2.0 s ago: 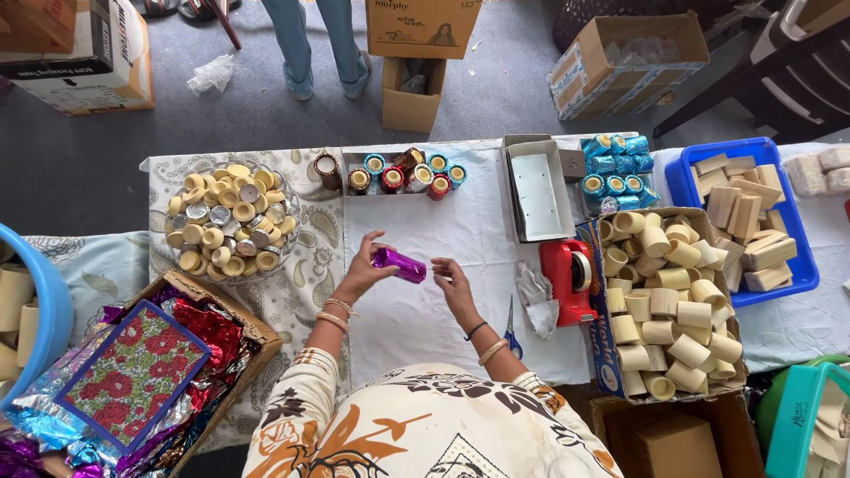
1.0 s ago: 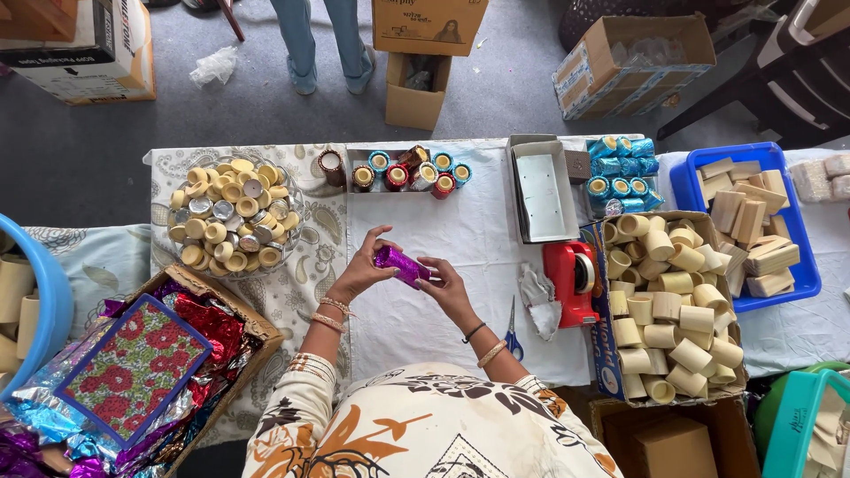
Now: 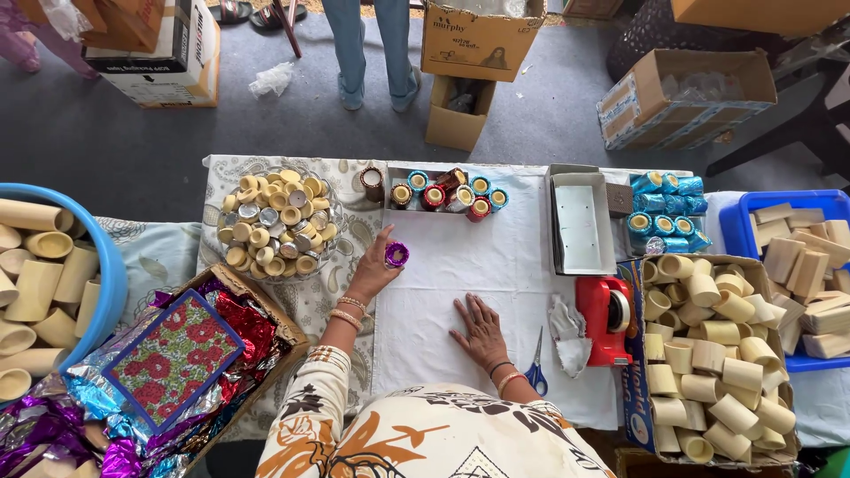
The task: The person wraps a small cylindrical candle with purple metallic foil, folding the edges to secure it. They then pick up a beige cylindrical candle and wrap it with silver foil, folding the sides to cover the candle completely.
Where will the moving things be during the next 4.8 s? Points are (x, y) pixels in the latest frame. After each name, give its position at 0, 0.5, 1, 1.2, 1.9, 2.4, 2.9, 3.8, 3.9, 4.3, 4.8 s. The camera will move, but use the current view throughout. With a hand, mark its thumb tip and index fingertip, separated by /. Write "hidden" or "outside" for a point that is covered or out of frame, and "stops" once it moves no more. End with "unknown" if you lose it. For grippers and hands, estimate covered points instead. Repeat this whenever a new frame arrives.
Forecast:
left hand: (403, 269)/(392, 225) (411, 267)/(406, 220) (395, 275)/(376, 242) (400, 276)/(382, 241) (307, 247)/(289, 230) (320, 237)/(308, 220) (400, 255)/(399, 235) (403, 255)/(404, 239) stops
right hand: (450, 329)/(457, 298) (450, 329)/(456, 298) (450, 328)/(456, 297) (449, 328)/(456, 297) (466, 327)/(468, 305) (516, 358)/(517, 342) (489, 351)/(488, 337) stops

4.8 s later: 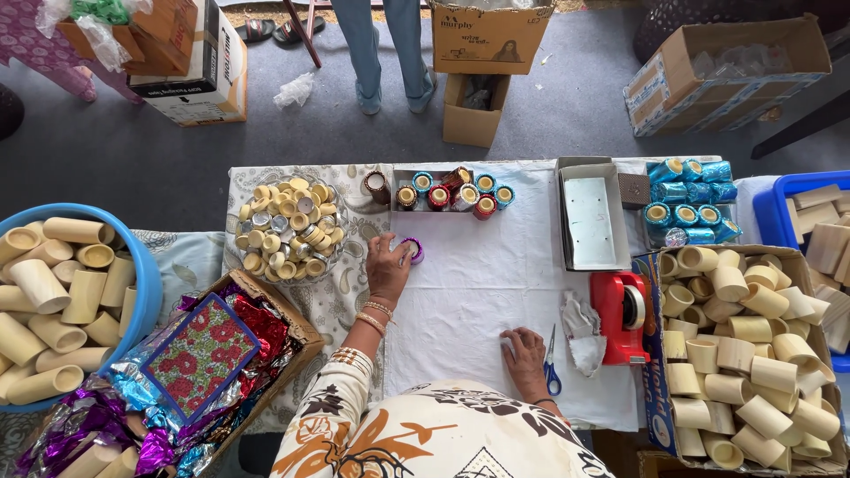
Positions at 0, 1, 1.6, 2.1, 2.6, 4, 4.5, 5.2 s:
purple foil-wrapped cylindrical candle: (413, 251) (410, 254) (409, 253) (410, 256) (405, 258) (378, 215) stops
small round tealight insert: (410, 248) (409, 252) (409, 250) (411, 253) (404, 254) (376, 212) stops
left hand: (411, 256)/(408, 243) (403, 255)/(400, 243) (405, 254)/(401, 242) (412, 258)/(398, 242) (421, 263)/(402, 245) (391, 221)/(370, 205) (392, 233)/(361, 211) (390, 233)/(362, 210)
right hand: (503, 347)/(502, 335) (418, 239)/(412, 237) (414, 242)/(413, 238) (450, 261)/(447, 252) (480, 322)/(481, 297) (483, 318)/(484, 297) stops

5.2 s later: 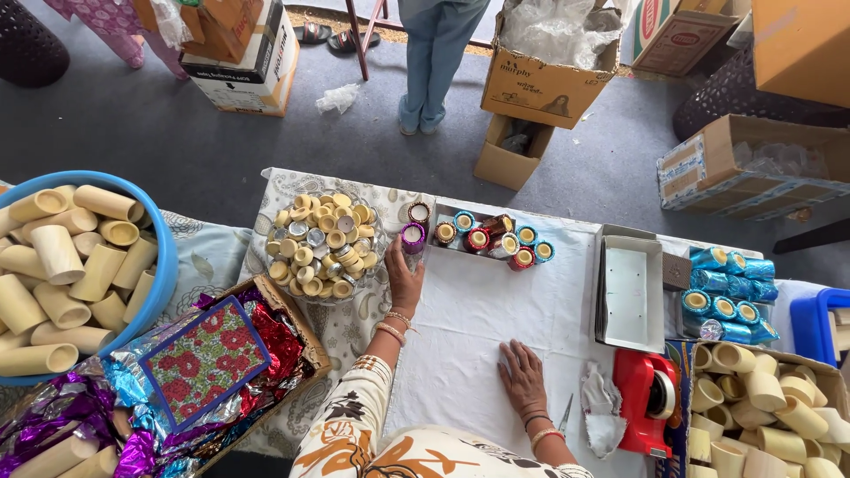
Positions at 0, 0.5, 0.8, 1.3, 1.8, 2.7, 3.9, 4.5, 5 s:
beige cylindrical candle: hidden hidden hidden hidden hidden (54, 261) (455, 344) (461, 351) (453, 360)
white wiping cloth: (600, 409) (600, 409) (600, 409) (600, 409) (583, 389) (577, 397) (475, 336) (499, 374) (485, 391)
left hand: (421, 262)/(399, 234) (427, 301)/(404, 269) (434, 389)/(441, 361) (281, 328)/(283, 322) (97, 295)/(57, 289) (75, 263)/(34, 265) (464, 367)/(459, 326) (463, 373)/(467, 339) (444, 369)/(454, 346)
right hand: (500, 364)/(504, 342) (499, 365)/(503, 343) (500, 364)/(504, 342) (502, 364)/(505, 342) (570, 408)/(585, 386) (580, 407)/(581, 394) (489, 312)/(474, 317) (495, 344)/(485, 341) (464, 368)/(472, 359)

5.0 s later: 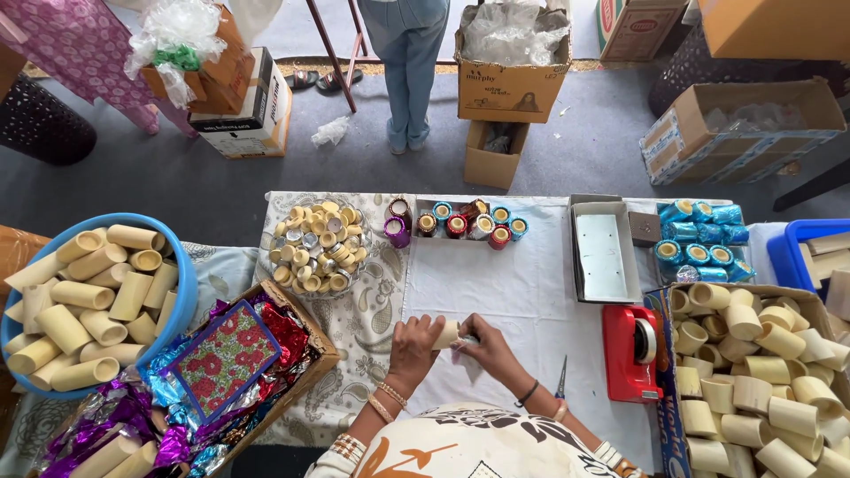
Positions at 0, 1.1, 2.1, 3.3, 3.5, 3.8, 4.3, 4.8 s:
beige cylindrical candle: (444, 333) (449, 314) (457, 350) (465, 323) (457, 313) (465, 327) (469, 322) (456, 312)
white wiping cloth: (466, 348) (452, 311) (463, 290) (486, 320) (481, 305) (477, 328) (513, 326) (536, 326)
left hand: (438, 344)/(442, 319) (438, 297)/(441, 281) (467, 284)/(462, 280) (470, 334)/(463, 295) (469, 327)/(461, 296) (471, 332)/(471, 307) (467, 327)/(472, 308) (477, 323)/(465, 299)
right hand: (457, 341)/(464, 332) (462, 319)/(457, 303) (458, 310)/(446, 308) (504, 301)/(494, 302) (465, 327)/(460, 314) (479, 330)/(475, 319) (490, 331)/(478, 321) (547, 325)/(540, 316)

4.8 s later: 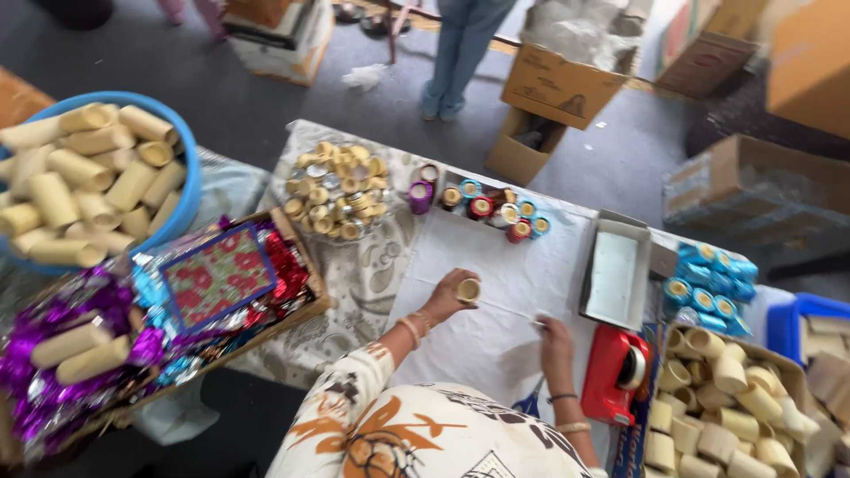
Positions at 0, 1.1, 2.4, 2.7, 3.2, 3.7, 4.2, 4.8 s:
beige cylindrical candle: (466, 291) (471, 264) stops
white wiping cloth: (541, 325) (524, 298) (466, 280) stops
blue and silver foil sheet: hidden hidden (174, 231) (184, 233) (164, 219) (172, 229) (240, 239) (291, 223)
left hand: (481, 307)/(476, 281) (208, 260)/(209, 256) (190, 253)/(172, 249) (164, 258)/(155, 253) (128, 212)/(119, 208) (152, 213)/(145, 210) (227, 237)/(219, 234) (259, 267)/(257, 266)
right hand: (545, 328)/(540, 318) (532, 307)/(533, 296) (227, 238)/(218, 228) (236, 235)/(221, 227) (252, 236)/(225, 229) (222, 197)/(208, 189) (269, 243)/(267, 228) (326, 212)/(328, 210)

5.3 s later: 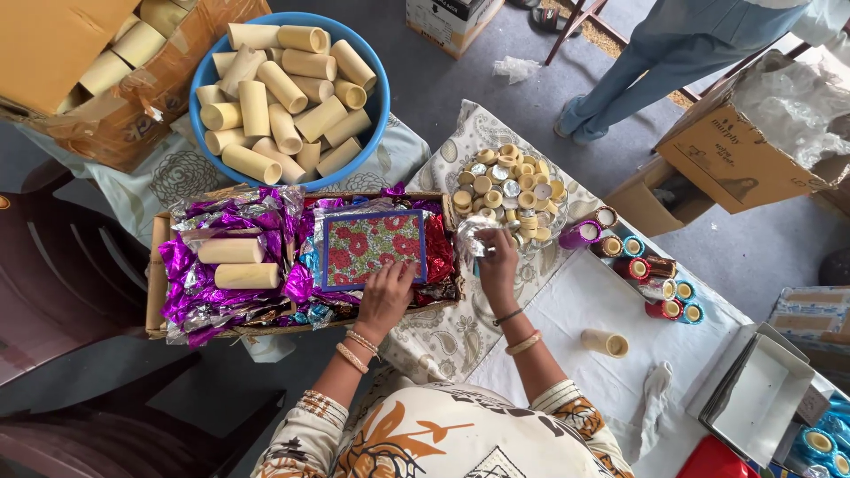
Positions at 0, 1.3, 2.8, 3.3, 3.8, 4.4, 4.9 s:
blue and silver foil sheet: (471, 242) hidden (434, 260) stops
purple and silver foil sheet: hidden hidden (308, 203) (330, 223) (357, 256) (381, 300) (488, 336)
left hand: (407, 285)/(412, 263) (423, 278)/(421, 255) (256, 160)/(257, 162) (336, 225)/(331, 223) (333, 279)/(335, 255) (323, 270)/(328, 258) (384, 280)/(388, 266)
right hand: (486, 254)/(480, 236) (428, 273)/(426, 254) (416, 281)/(409, 255) (407, 278)/(412, 237) (391, 275)/(372, 263) (422, 328)/(413, 313) (511, 306)/(505, 301)

